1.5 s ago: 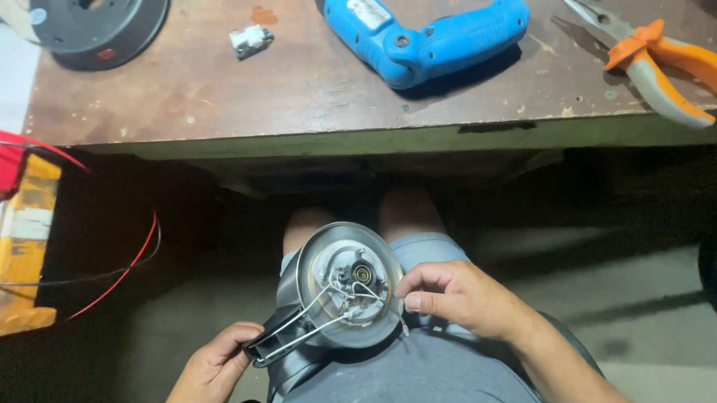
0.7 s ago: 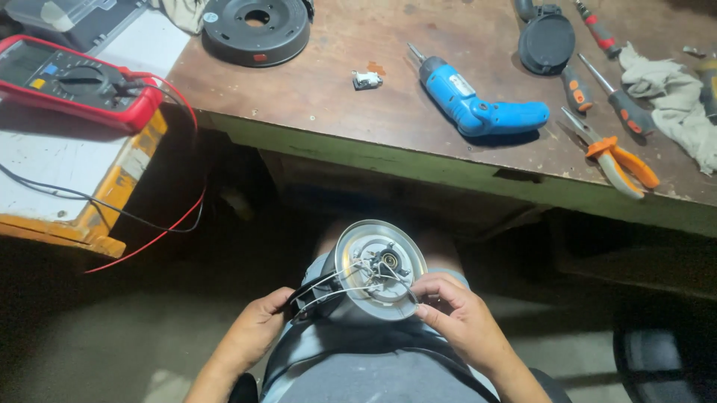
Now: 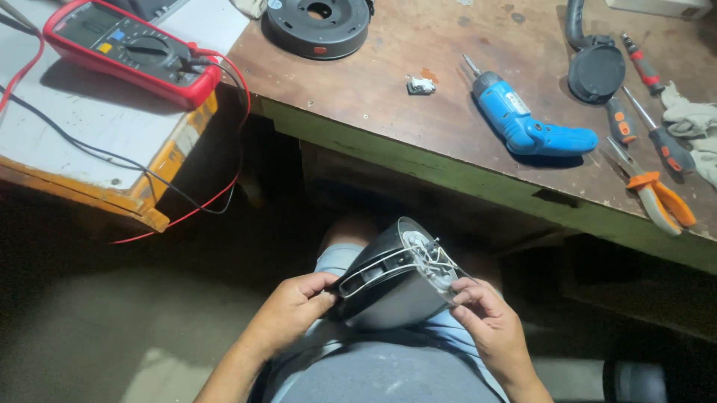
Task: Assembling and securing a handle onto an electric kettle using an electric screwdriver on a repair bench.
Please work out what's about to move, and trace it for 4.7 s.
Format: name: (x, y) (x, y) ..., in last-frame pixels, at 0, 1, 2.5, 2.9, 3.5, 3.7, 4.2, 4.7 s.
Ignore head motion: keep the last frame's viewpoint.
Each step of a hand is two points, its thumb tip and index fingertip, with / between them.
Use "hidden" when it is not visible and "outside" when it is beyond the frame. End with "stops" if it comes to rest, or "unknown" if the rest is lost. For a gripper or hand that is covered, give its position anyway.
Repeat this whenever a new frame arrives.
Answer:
stainless steel kettle body: (398, 280) (348, 302) hidden hidden (418, 249) (403, 296) (412, 330) (384, 323)
black kettle handle cover with hinged lid: (592, 56) (592, 56) (592, 56) (587, 25) outside (703, 243) (374, 328) (319, 303)
left hand: (336, 297)/(350, 299) (316, 279)/(335, 276) unknown
right hand: (451, 309)/(452, 306) (416, 350)/(396, 327) (649, 55)/(655, 46) (636, 49)/(645, 37) outside (681, 257)/(646, 272) (430, 346)/(392, 282) (385, 312)/(360, 271)

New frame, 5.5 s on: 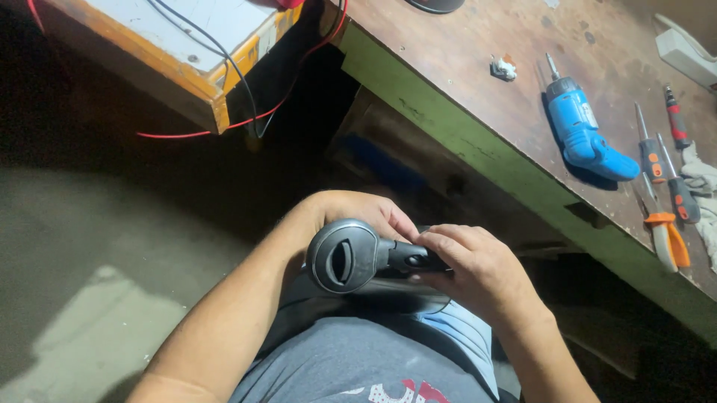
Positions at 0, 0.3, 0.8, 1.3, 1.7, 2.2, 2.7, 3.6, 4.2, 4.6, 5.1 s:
stainless steel kettle body: (392, 291) (393, 289) (421, 285) (421, 272) (427, 276) (420, 276) (419, 275) (418, 272) (413, 261) (402, 255) (377, 255)
black kettle handle cover with hinged lid: (373, 256) (377, 253) (423, 254) (418, 265) (425, 248) (425, 243) (418, 250) (424, 264) (410, 249) (376, 254) (320, 253)
left hand: (409, 254)/(426, 257) (389, 222)/(399, 229) (436, 316)/(417, 256) (394, 283)/(396, 259) (398, 270)/(399, 248) (389, 261)/(396, 233) (367, 271)/(386, 240) (385, 278)/(399, 244) (411, 267)/(415, 223) (383, 271)/(369, 235) (345, 266)/(333, 232)
right hand: (418, 279)/(416, 236) (413, 278)/(412, 234) (414, 281)/(418, 247) (442, 285)/(439, 258) (460, 281)/(449, 239) (457, 272)/(460, 238) (462, 277)/(461, 244) (476, 287)/(474, 255) (440, 267)/(442, 231) (433, 262)/(421, 228) (410, 257)/(394, 202)

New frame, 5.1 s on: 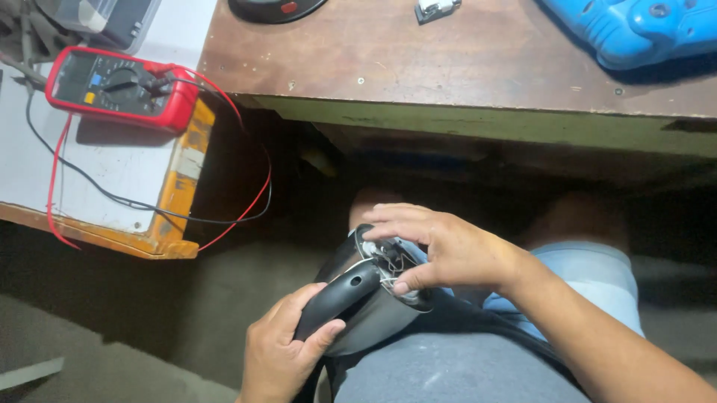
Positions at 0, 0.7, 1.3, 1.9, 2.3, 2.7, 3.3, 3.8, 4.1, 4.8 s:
stainless steel kettle body: (367, 300) (347, 291) (337, 290) (332, 289) (331, 297) (329, 301) (345, 301) (347, 287) (350, 280) (333, 262)
black kettle handle cover with hinged lid: (336, 300) (348, 329) (361, 342) (359, 339) (367, 348) (378, 354) (331, 301) (306, 288) (326, 291) (387, 275)
left hand: (339, 321)/(322, 287) (363, 365)/(342, 318) (371, 356)/(346, 322) (381, 356)/(349, 326) (380, 371)/(364, 361) (395, 380)/(357, 380) (336, 328)/(324, 323) (310, 304)/(305, 300) (333, 311)/(322, 308) (386, 299)/(371, 277)
right hand: (399, 295)/(366, 236) (401, 353)/(362, 250) (397, 325)/(379, 298) (388, 305)/(375, 303) (392, 335)/(384, 312) (397, 343)/(389, 316) (369, 303)/(359, 285) (347, 282)/(337, 270) (368, 285)/(358, 273) (392, 289)/(379, 254)

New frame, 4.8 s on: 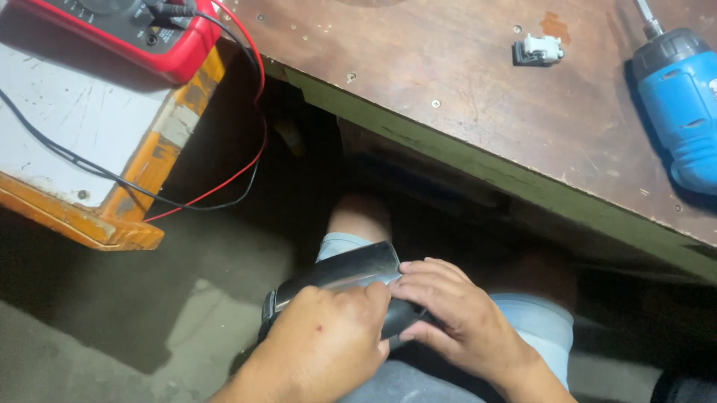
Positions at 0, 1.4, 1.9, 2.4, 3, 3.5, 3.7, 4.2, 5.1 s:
stainless steel kettle body: (334, 287) (366, 322) (355, 323) (360, 332) (366, 338) (348, 371) (364, 342) (378, 345) (366, 351)
black kettle handle cover with hinged lid: (394, 316) (389, 254) (390, 243) (389, 248) (392, 265) (364, 326) (363, 323) (387, 329) (395, 321)
left hand: (383, 339)/(372, 311) (352, 308)/(348, 237) (377, 258)/(358, 140) (403, 266)/(374, 172) (386, 305)/(363, 197) (383, 378)/(360, 245) (375, 380)/(372, 290) (393, 377)/(383, 290) (380, 334)/(389, 282)
right hand: (406, 339)/(391, 292) (417, 271)/(434, 259) (413, 274)/(422, 255) (415, 269)/(411, 230) (428, 265)/(418, 247) (389, 352)/(370, 309) (410, 364)/(402, 326) (401, 359)/(422, 344) (416, 343)/(434, 334)

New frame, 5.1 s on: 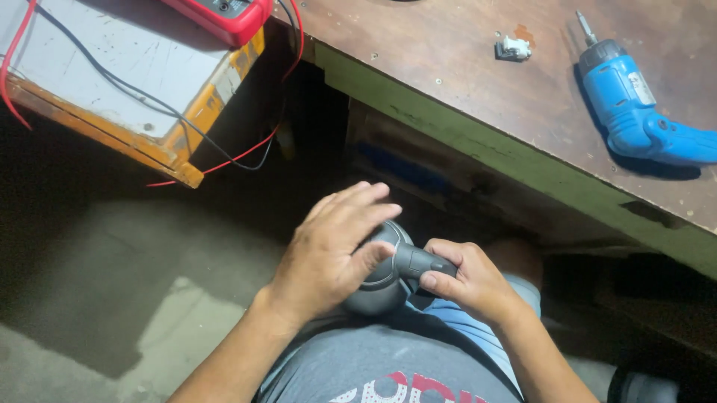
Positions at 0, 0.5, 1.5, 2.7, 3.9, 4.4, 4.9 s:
stainless steel kettle body: (375, 285) (368, 291) (361, 292) (361, 279) (342, 266) (329, 259) (385, 265)
black kettle handle cover with hinged lid: (401, 260) (387, 263) (373, 249) (337, 280) (355, 292) (369, 282) (321, 322)
left hand: (394, 257)/(398, 223) (359, 238)/(373, 222) (348, 257)/(370, 214) (314, 310)/(291, 304) (350, 315)/(338, 289) (375, 305)/(352, 289) (304, 315)/(311, 321)
right hand: (418, 278)/(430, 281) (422, 271)/(425, 288) (407, 222)/(386, 256) (389, 286)/(381, 259) (390, 277)/(378, 271) (392, 271)/(380, 260) (448, 274)/(427, 233)

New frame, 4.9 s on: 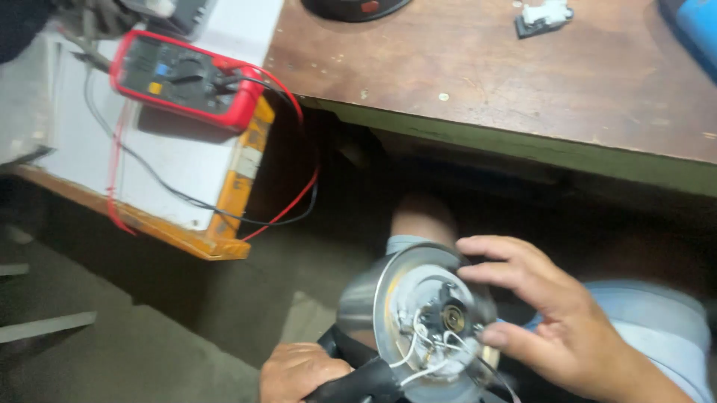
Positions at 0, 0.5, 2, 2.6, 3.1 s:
stainless steel kettle body: (414, 319) (433, 309) (436, 292) (443, 296) (442, 297)
black kettle handle cover with hinged lid: (356, 383) (323, 302) (374, 237) (379, 236) (380, 234)
left hand: (331, 382)/(352, 376) (302, 303)/(323, 307) (355, 213)/(384, 237) (362, 212)/(387, 238) (363, 209)/(386, 237)
right hand: (486, 330)/(462, 275) (529, 350)/(456, 240) (398, 243)/(398, 250) (402, 241)/(409, 254) (375, 252)/(386, 259)

